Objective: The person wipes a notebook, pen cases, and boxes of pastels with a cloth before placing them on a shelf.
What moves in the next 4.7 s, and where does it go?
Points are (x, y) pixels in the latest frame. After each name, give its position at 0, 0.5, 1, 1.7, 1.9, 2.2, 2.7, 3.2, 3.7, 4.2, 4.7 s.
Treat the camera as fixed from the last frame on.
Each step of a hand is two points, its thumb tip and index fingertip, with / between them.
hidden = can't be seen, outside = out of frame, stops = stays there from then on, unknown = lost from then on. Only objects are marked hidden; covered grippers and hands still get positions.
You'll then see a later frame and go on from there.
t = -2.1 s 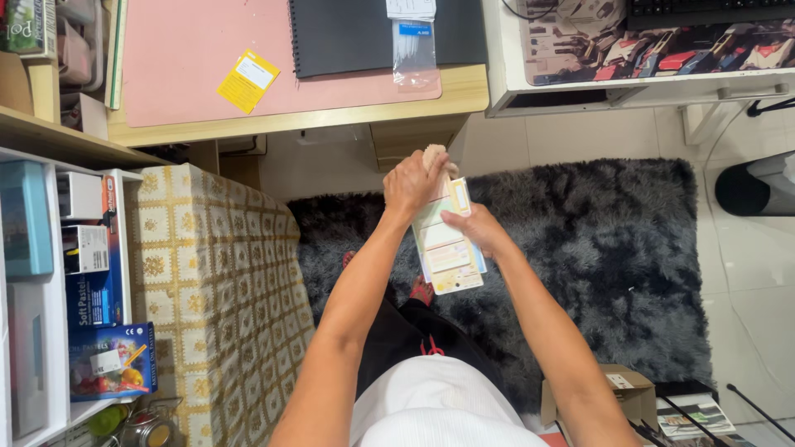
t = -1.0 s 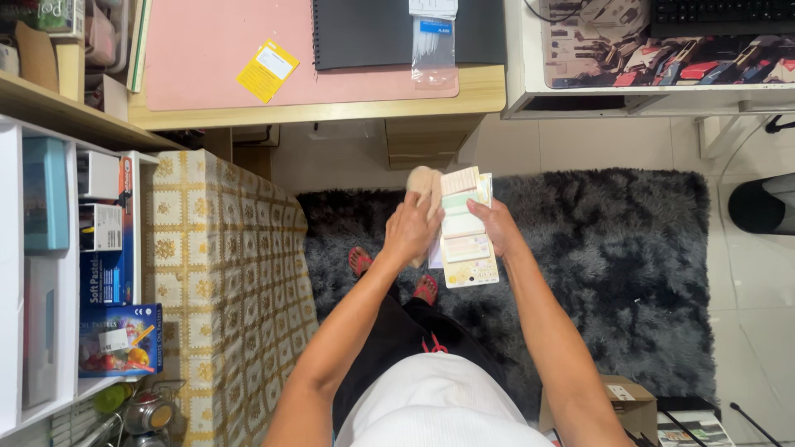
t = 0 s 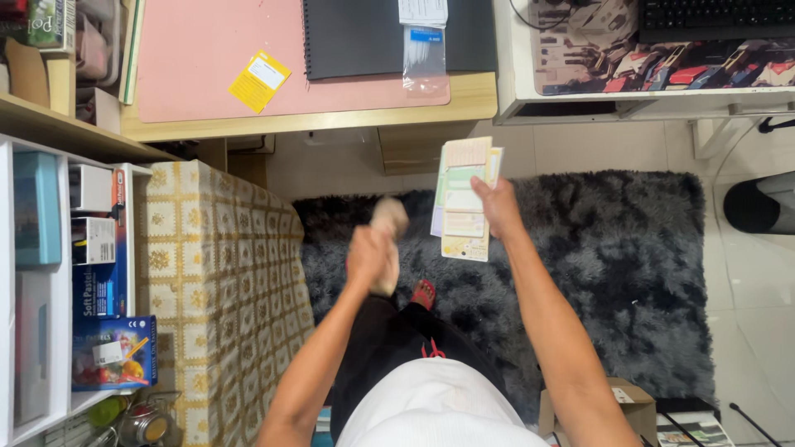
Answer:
beige cloth: (388, 236) (384, 173) (315, 154) (252, 40) (299, 35) (256, 2) (262, 89) (204, 185) (119, 217) (113, 271) (128, 246)
narrow cream sticky note pack: (466, 199) (411, 204) (324, 149) (244, 77) stops
pastel grid sticky note pack: (440, 199) (434, 207) (351, 144) (300, 78) (268, 42) (296, 27) (288, 36) (125, 133) (11, 191) outside outside
left hand: (385, 233)/(378, 243) (413, 180)/(380, 169) (319, 117)/(300, 106) (260, 63)/(257, 45) (320, 66)/(313, 47) (278, 6)/outside (244, 54)/(251, 72) (167, 175)/(190, 175) (57, 218)/(71, 204) (75, 270)/(95, 253) (91, 240)/(110, 231)
right hand: (473, 180)/(470, 174) (443, 186)/(422, 186) (380, 117)/(357, 122) (338, 60)/(311, 67) (329, 48)/(302, 54) (307, 34)/(290, 46) (316, 17)/(290, 27) (141, 96)/(146, 123) (89, 178)/(95, 177) (17, 220)/(27, 229) (66, 136)/(77, 136)

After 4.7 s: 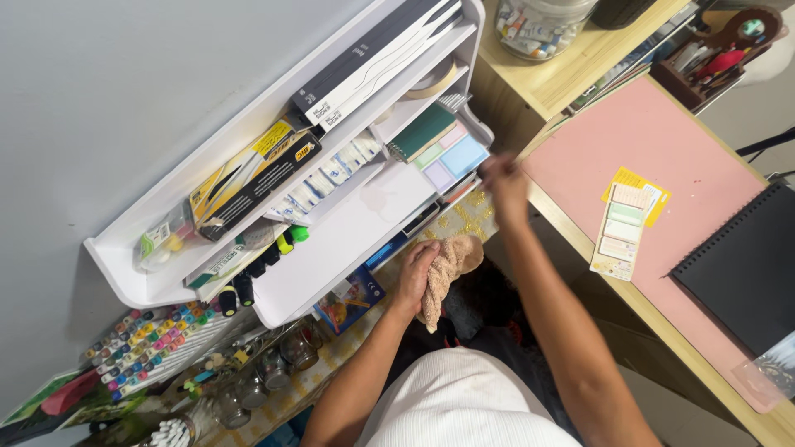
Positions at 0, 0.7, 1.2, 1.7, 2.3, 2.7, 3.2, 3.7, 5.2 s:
beige cloth: (447, 271) (462, 268) (557, 217) (601, 196) (657, 190) (624, 185) (638, 183) (651, 198) (668, 240)
narrow cream sticky note pack: (621, 231) (621, 231) (617, 226) (616, 229) (657, 243) (689, 219) (716, 205) (721, 206) (720, 216)
left hand: (436, 245)/(443, 242) (452, 245)/(460, 244) (552, 189)/(563, 195) (590, 167)/(598, 170) (676, 189)/(640, 170) (612, 165)/(626, 174) (645, 170)/(633, 180) (659, 180)/(651, 191) (683, 257)/(658, 238)
right hand: (490, 159)/(491, 160) (495, 180)/(490, 189) (596, 242)/(644, 235) (598, 244)/(622, 244) (640, 242)/(649, 209) (719, 210)/(670, 197) (744, 204)/(699, 182) (748, 205)/(711, 185) (745, 207)/(684, 203)

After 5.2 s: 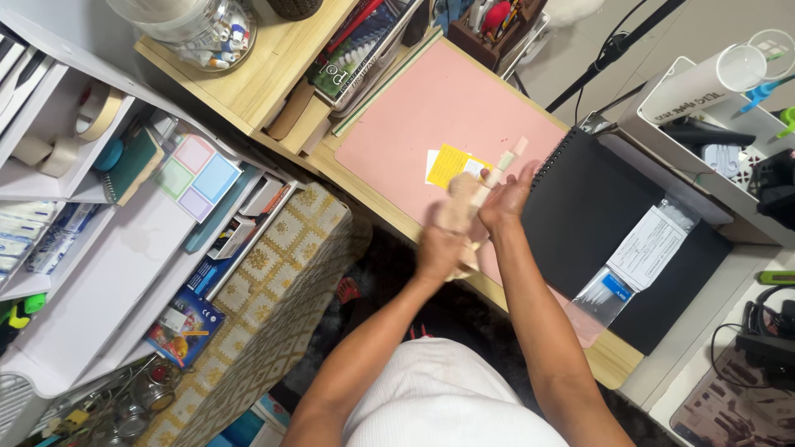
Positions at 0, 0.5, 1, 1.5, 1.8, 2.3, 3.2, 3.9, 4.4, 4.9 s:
beige cloth: (460, 211) (356, 251) (248, 313) (270, 312) (264, 285) (257, 259) (146, 333) (166, 304) stops
narrow cream sticky note pack: (492, 181) (380, 193) (191, 262) (207, 252) (178, 246) (173, 225) (138, 252) (123, 241) (118, 246) hidden
left hand: (470, 227)/(456, 209) (341, 222)/(346, 223) (200, 320)/(208, 297) (235, 300)/(247, 285) (223, 273)/(237, 262) (216, 248)/(231, 234) (166, 338)/(114, 331) (164, 299)/(117, 269) (166, 296)/(120, 268) (163, 295)/(114, 263)
right hand: (537, 161)/(500, 163) (419, 179)/(414, 167) (234, 270)/(229, 252) (251, 250)/(249, 240) (235, 207)/(243, 210) (255, 174)/(263, 186) (185, 222)/(182, 185) (159, 249)/(157, 209) (154, 254)/(150, 213) (186, 253)/(171, 220)

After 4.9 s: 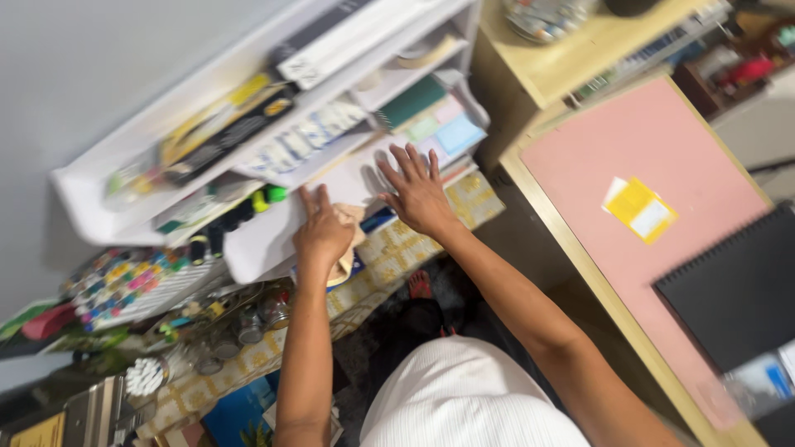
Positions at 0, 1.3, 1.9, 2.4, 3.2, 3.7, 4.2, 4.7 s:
beige cloth: (347, 238) (522, 287) (518, 285) (518, 288) (599, 203) (576, 253) (475, 271) (372, 314)
yellow and white paper cards: (640, 210) (628, 207) (623, 204) (623, 200) (613, 247) (683, 236) (562, 221) (327, 230)
left hand: (352, 227)/(318, 184) (522, 307)/(526, 265) (519, 303)/(521, 263) (520, 302)/(520, 265) (607, 192)/(590, 166) (596, 207)/(605, 219) (454, 237)/(458, 230) (339, 283)/(337, 268)
right hand: (382, 197)/(382, 163) (628, 224)/(643, 192) (625, 222)/(640, 193) (621, 218)/(632, 209) (604, 259)/(600, 228) (666, 249)/(661, 242) (563, 231)/(565, 220) (348, 230)/(344, 216)

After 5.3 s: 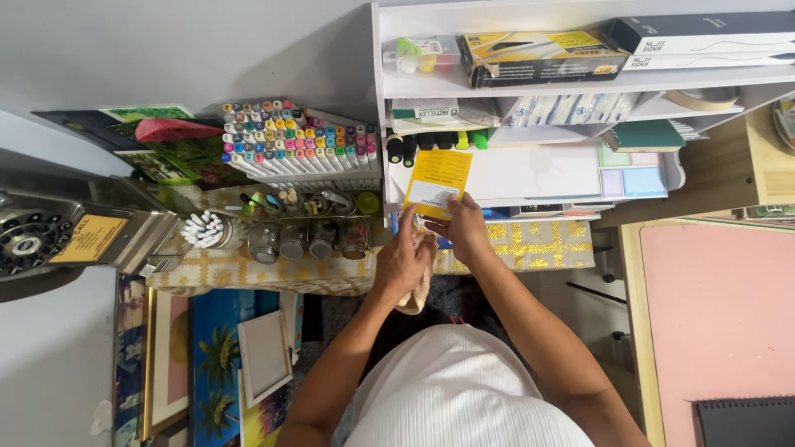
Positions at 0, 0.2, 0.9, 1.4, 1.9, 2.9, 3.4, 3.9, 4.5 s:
beige cloth: (420, 267) (420, 262) (419, 266) (418, 260) (411, 268) (409, 282) (408, 267) (416, 237) (417, 238)
yellow and white paper cards: (437, 183) (436, 179) (427, 167) (433, 164) (445, 167) hidden hidden (446, 157) (450, 153)
left hand: (431, 238)/(411, 204) (432, 226)/(409, 191) (431, 228)/(419, 211) (428, 221)/(405, 181) (422, 230)/(406, 196) (421, 239)/(407, 206) (433, 228)/(424, 184) (429, 190)/(427, 155) (428, 186)/(422, 158)
right hand: (451, 195)/(443, 193) (452, 186)/(452, 190) (453, 196)/(448, 202) (439, 175)/(436, 179) (450, 186)/(446, 190) (430, 158)/(420, 160) (428, 189)/(437, 159) (475, 212)/(465, 198) (495, 211)/(484, 200)

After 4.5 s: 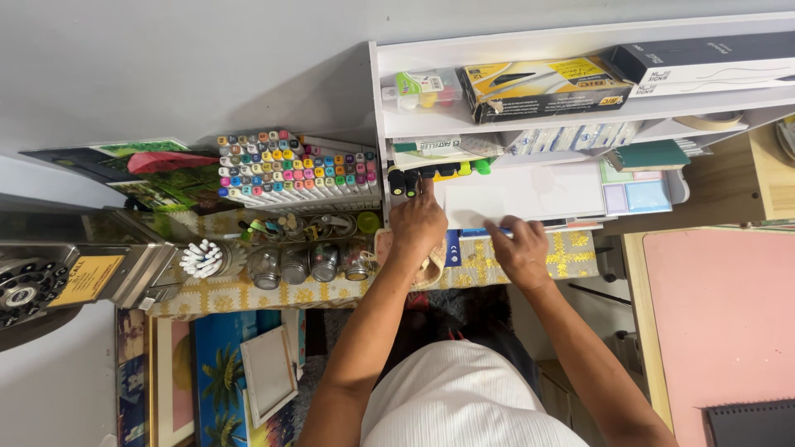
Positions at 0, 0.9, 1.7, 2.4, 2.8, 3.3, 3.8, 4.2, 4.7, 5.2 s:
beige cloth: (420, 258) (400, 339) (504, 277) (535, 239) (532, 243) (504, 280) (508, 275) (529, 326) (622, 309) (550, 319)
yellow and white paper cards: (450, 173) hidden hidden (418, 171) stops
light blue pen case: hidden hidden hidden hidden (558, 210) (581, 228) (603, 257) (628, 314) (713, 308) (726, 308)
grey and mauve pen case: hidden hidden hidden hidden hidden hidden (594, 220) (621, 267) (714, 263) (729, 269)
left hand: (428, 205)/(421, 176) (409, 289)/(405, 244) (511, 247)/(500, 217) (521, 205)/(518, 206) (521, 208)/(508, 197) (505, 244)/(493, 232) (517, 222)/(519, 224) (549, 279)/(542, 274) (655, 266)/(639, 269) (573, 279)/(563, 269)
right hand: (498, 229)/(487, 219) (442, 186)/(433, 170) (598, 226)/(618, 213) (594, 208)/(596, 199) (573, 199)/(570, 195) (570, 241)/(571, 233) (576, 264)/(578, 254) (590, 316)/(592, 301) (688, 314)/(684, 308) (614, 284)/(622, 267)

